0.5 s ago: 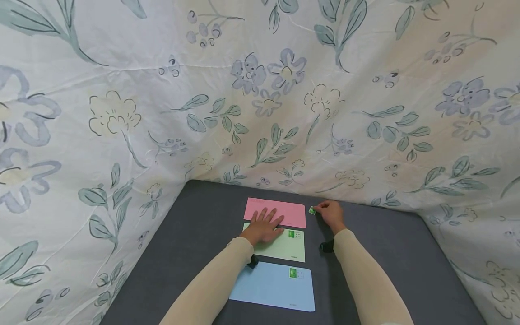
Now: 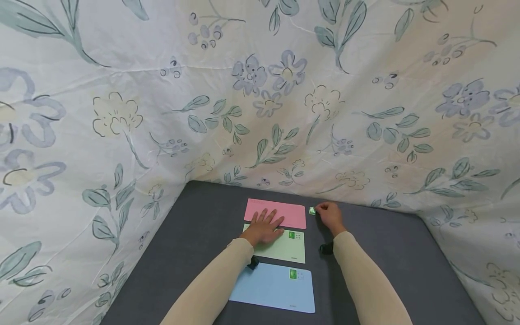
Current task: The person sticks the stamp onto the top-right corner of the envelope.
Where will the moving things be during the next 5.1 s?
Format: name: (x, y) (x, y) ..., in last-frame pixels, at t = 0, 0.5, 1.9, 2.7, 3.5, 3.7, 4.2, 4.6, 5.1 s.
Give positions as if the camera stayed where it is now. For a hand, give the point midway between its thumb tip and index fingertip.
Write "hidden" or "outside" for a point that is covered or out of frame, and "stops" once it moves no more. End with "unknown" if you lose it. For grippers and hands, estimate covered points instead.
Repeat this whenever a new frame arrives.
small green postage stamp: (312, 210) (312, 210) (308, 210) (301, 212) (301, 209) (300, 209) (297, 206) (295, 207) (292, 206)
right hand: (320, 209) (320, 208) (315, 207) (308, 209) (308, 207) (308, 206) (304, 205) (301, 205) (299, 205)

